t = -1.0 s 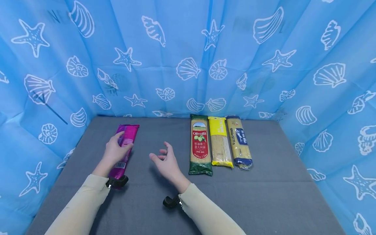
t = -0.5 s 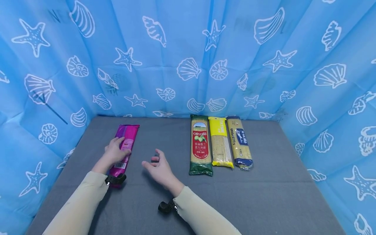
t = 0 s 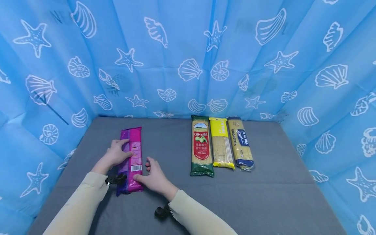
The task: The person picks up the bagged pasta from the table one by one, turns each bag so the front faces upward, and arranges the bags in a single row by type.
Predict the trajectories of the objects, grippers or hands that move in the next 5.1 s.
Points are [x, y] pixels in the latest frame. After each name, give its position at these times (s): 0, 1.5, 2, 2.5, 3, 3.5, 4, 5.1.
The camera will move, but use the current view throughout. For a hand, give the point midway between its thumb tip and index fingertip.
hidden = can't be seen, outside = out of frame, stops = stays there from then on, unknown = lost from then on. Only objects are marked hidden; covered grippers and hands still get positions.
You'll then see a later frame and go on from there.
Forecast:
purple and magenta bag of spaghetti: [130, 159] [136, 160] [151, 154] [159, 151] [167, 139] [163, 136] [165, 140] [168, 152]
left hand: [133, 146] [129, 127] [141, 123] [153, 125] [163, 130] [165, 130] [161, 135] [163, 132]
right hand: [144, 166] [144, 170] [160, 163] [169, 159] [178, 149] [176, 152] [172, 158] [183, 156]

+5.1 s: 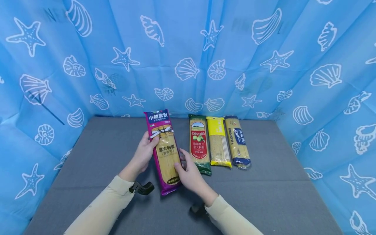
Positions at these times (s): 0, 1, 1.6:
purple and magenta bag of spaghetti: [165, 151] [172, 142] [175, 141]
left hand: [161, 132] [170, 143] [172, 145]
right hand: [180, 156] [184, 147] [187, 144]

